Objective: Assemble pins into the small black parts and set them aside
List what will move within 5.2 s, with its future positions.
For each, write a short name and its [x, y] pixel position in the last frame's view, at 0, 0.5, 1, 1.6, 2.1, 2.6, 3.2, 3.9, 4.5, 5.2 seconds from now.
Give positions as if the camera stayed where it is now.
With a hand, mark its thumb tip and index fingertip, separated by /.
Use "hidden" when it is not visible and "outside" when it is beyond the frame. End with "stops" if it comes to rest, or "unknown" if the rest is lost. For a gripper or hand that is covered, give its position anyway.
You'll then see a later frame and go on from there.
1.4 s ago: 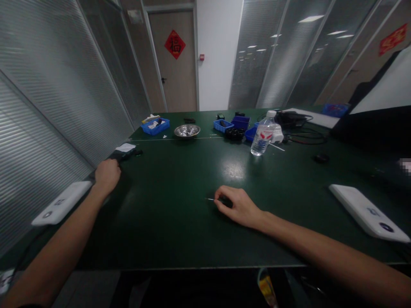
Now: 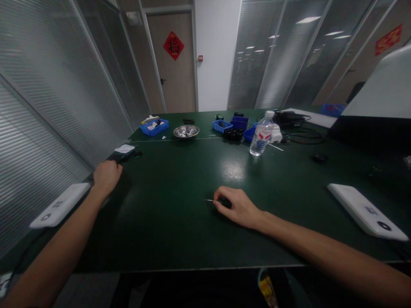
small black plastic part: hidden hidden hidden hidden [169, 177] [202, 200] [201, 201] [206, 206] [208, 208] [209, 207]
left hand: [122, 165]/[116, 171] [122, 165]/[115, 170] [123, 165]/[114, 170] [122, 166]/[115, 171] [167, 179]/[169, 178] [204, 205]/[205, 196] [203, 204]/[206, 200] [203, 207]/[210, 201] [204, 210]/[212, 205] [205, 209]/[214, 202]

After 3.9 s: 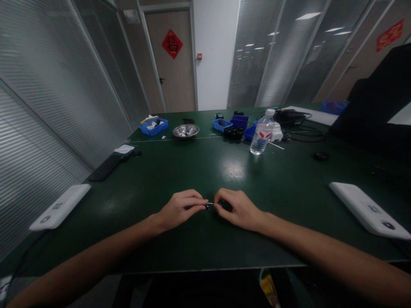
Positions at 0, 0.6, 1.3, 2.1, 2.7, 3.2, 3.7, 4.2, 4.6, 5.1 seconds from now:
thin metal pin tool: [211, 204] [210, 206] [211, 204] [211, 199] stops
small black plastic part: [206, 207] [209, 209] [210, 208] [207, 204] [206, 207] [206, 207] [198, 206] [188, 195] [136, 170] [119, 172]
left hand: [203, 208]/[211, 203] [204, 211]/[212, 206] [206, 210]/[214, 203] [202, 200]/[207, 197] [197, 202]/[202, 188] [197, 203]/[204, 189] [200, 211]/[200, 206] [185, 198]/[189, 195] [137, 172]/[135, 171] [117, 173]/[118, 170]
right hand: [218, 207]/[216, 205] [216, 210]/[215, 208] [214, 208]/[213, 207] [217, 202]/[216, 201] [220, 198]/[220, 197] stops

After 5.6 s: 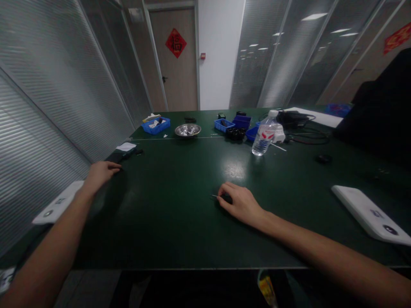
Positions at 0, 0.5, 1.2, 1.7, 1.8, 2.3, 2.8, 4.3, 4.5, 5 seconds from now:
small black plastic part: [120, 169] [120, 169] [119, 169] hidden hidden hidden [126, 166] hidden hidden [163, 176]

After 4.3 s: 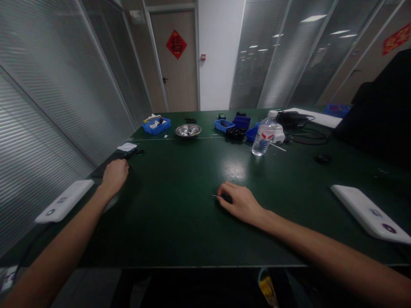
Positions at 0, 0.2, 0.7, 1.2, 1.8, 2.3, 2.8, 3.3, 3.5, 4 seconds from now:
small black plastic part: hidden hidden [164, 175] [207, 196] [208, 197] [210, 197] [212, 200] stops
left hand: [129, 167]/[127, 170] [129, 167]/[127, 170] [161, 176]/[163, 175] [205, 198]/[208, 194] [208, 200]/[211, 197] [206, 201]/[211, 194] [207, 205]/[214, 199] [208, 207]/[216, 201] [208, 206]/[216, 199] [208, 207]/[216, 196]

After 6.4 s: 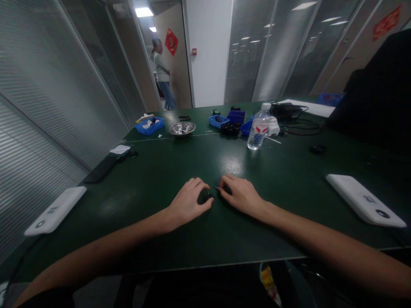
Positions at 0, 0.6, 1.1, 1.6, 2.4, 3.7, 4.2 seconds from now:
small black plastic part: [209, 195] [151, 175] [117, 174] [113, 175] [113, 176] hidden hidden
left hand: [213, 201]/[211, 192] [150, 178]/[151, 175] [116, 176]/[118, 172] [110, 176]/[112, 174] stops

